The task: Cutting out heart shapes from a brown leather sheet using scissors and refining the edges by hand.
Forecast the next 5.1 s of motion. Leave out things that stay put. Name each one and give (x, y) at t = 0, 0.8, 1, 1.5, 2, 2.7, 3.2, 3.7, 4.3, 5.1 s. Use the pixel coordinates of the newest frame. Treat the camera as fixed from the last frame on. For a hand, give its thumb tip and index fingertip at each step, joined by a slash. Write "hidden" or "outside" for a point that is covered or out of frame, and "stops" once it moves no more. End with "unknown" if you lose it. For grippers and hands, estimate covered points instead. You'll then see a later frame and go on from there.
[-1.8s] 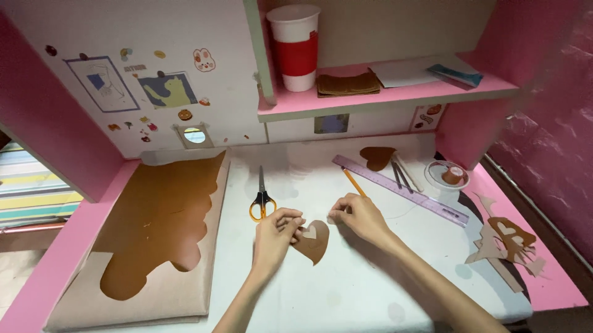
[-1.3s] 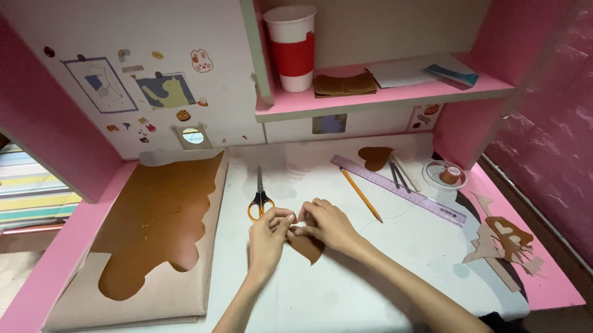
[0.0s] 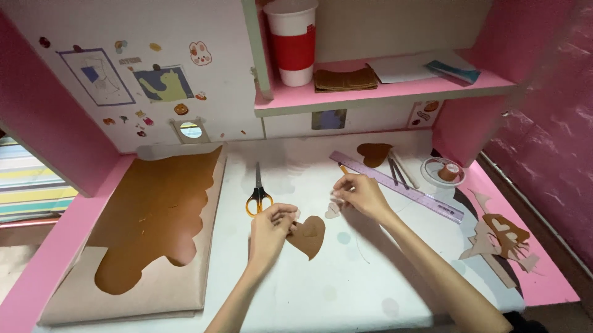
large brown leather heart: (308, 237) (309, 237) (309, 237) (305, 235) (292, 203) (284, 191) (279, 186) (272, 182) (274, 183) (291, 197)
small brown heart cutout: (309, 230) (315, 222) (315, 222) (310, 222) (336, 204) (333, 206) (336, 206) stops
tiny leather heart cutout: hidden (303, 208) (303, 208) (303, 208) (303, 208) (303, 208) (298, 209) (295, 209) (288, 199) (316, 184)
left hand: (292, 217)/(299, 213) (301, 224)/(302, 212) (300, 238)/(300, 223) (304, 229)/(305, 222) (284, 205)/(285, 197) (277, 195)/(274, 187) (274, 193)/(271, 186) (265, 190)/(264, 183) (268, 191)/(266, 185) (284, 200)/(285, 195)
right hand: (336, 196)/(335, 189) (317, 221)/(319, 217) (318, 222)/(314, 220) (306, 225)/(307, 223) (339, 210)/(339, 202) (338, 206)/(330, 205) (302, 215)/(302, 209) (293, 214)/(297, 209) (288, 212)/(295, 206) (313, 191)/(318, 185)

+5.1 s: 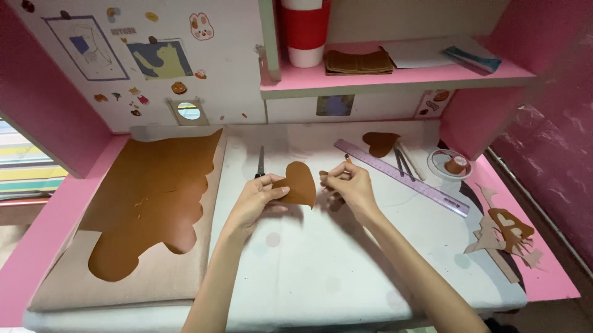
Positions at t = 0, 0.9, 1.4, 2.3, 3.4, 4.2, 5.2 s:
large brown leather heart: (296, 186) (295, 186) (297, 194) (306, 218) stops
tiny leather heart cutout: (323, 174) (305, 183) (308, 194) hidden hidden hidden hidden
left hand: (290, 189)/(290, 184) (288, 189)/(290, 183) (288, 195)/(290, 184) (284, 201)/(286, 201) stops
right hand: (320, 180)/(325, 175) (307, 185)/(308, 184) (308, 197)/(313, 186) (411, 167)/(415, 159) (461, 164)/(476, 170) (472, 162)/(474, 161) (451, 111)/(444, 126)

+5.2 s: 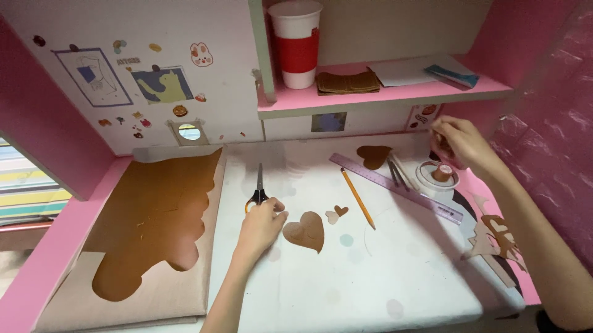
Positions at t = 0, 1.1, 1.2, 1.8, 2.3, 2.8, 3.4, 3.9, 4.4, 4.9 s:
sewing needle with thread: (433, 127) (467, 137) (471, 139) (456, 151) (405, 179) (392, 180) (390, 187) (395, 197) (356, 172) (249, 151)
translucent purple ruler: (397, 188) (397, 188) (397, 188) (397, 188) (397, 188) (397, 188) (397, 188) (397, 188) (397, 194) (370, 219)
left hand: (283, 213)/(282, 213) (286, 214)/(287, 217) (286, 214)/(286, 217) (294, 209)/(301, 207) (405, 186)/(401, 174) (390, 180)/(393, 175) (390, 196)/(390, 184) (390, 199)/(396, 200) (374, 171)/(372, 179) (261, 156)/(262, 155)
right hand: (436, 125)/(431, 139) (471, 133)/(471, 153) (476, 137)/(477, 156) (464, 149)/(457, 163) (413, 174)/(406, 182) (391, 182)/(386, 194) (388, 186)/(395, 199) (393, 195)/(399, 205) (380, 205)/(377, 221) (407, 202)/(409, 219)

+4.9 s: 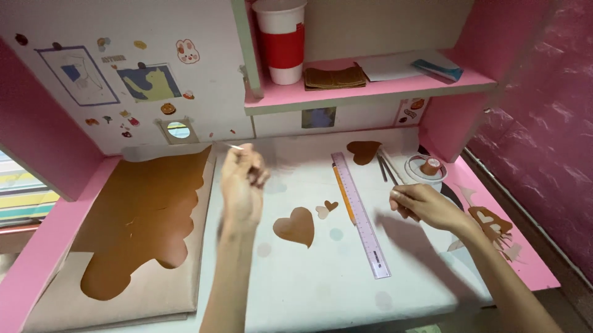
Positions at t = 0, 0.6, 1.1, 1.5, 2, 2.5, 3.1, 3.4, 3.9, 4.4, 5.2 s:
large brown leather heart: (296, 228) (296, 228) (296, 228) (296, 228) (296, 226) (297, 227) (307, 198) (309, 195) (312, 193) (317, 192) (321, 185)
tiny leather heart cutout: hidden hidden hidden hidden (322, 211) (335, 219) stops
sewing needle with thread: (235, 147) (163, 167) (208, 180) (238, 189) (268, 199) (278, 203) (272, 178) (274, 175) (276, 176) (278, 178) (299, 189)
left hand: (247, 151)/(248, 150) (178, 166)/(180, 169) (161, 160)/(180, 170) (114, 149)/(120, 152) (286, 232)/(272, 217) (282, 234)/(275, 223) (292, 203)/(273, 190) (295, 199)/(273, 193) (295, 195)/(276, 193) (297, 196)/(283, 194) (298, 192)/(306, 186)
right hand: (395, 195)/(397, 212) (395, 192)/(389, 200) (312, 223)/(311, 215) (302, 233)/(306, 229) (324, 208)/(319, 208) (328, 215)/(327, 207) (302, 204)/(308, 205) (301, 198)/(309, 201) (304, 199)/(312, 202) (304, 196)/(312, 199) (314, 185)/(319, 193)

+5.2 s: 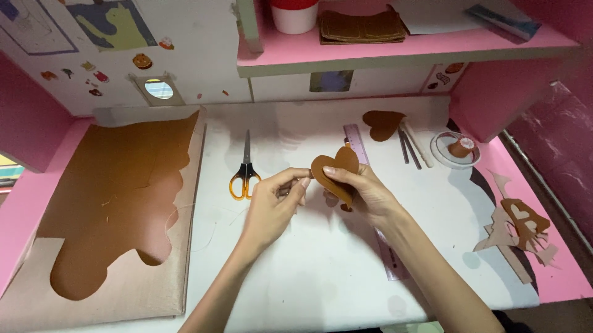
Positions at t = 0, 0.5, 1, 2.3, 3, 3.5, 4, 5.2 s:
large brown leather heart: (335, 174) (337, 177) (336, 178) (334, 183) (329, 182) (331, 186) (327, 185) (325, 188)
left hand: (305, 181)/(317, 174) (306, 182)/(319, 177) (306, 182)/(320, 181) (306, 180)/(318, 183) (301, 178)/(313, 179) (299, 175)/(310, 187) (298, 173)/(309, 175) (305, 190)/(309, 195)
right hand: (326, 173)/(331, 182) (325, 174)/(329, 180) (323, 177)/(332, 181) (321, 178)/(330, 175) (317, 178)/(328, 184) (309, 183)/(322, 188) (314, 181)/(328, 187) (306, 189)/(318, 196)

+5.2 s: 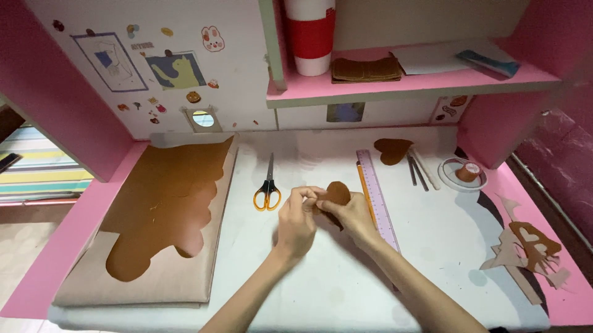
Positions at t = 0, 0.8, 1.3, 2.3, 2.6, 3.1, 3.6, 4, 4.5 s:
large brown leather heart: (334, 202) (373, 170) (373, 170) (348, 185) (347, 186) (349, 185) (348, 186) stops
left hand: (313, 195)/(316, 201) (205, 224)/(210, 231) (165, 241)/(171, 243) (320, 193)/(321, 195) (319, 193)/(321, 195) (320, 194)/(323, 194) (320, 196)/(324, 195) (318, 196)/(323, 196) (318, 199)/(321, 200)
right hand: (317, 201)/(327, 208) (363, 166)/(370, 179) (362, 165)/(376, 181) (328, 186)/(337, 193) (328, 187)/(338, 193) (331, 188)/(339, 194) (328, 191)/(337, 195) stops

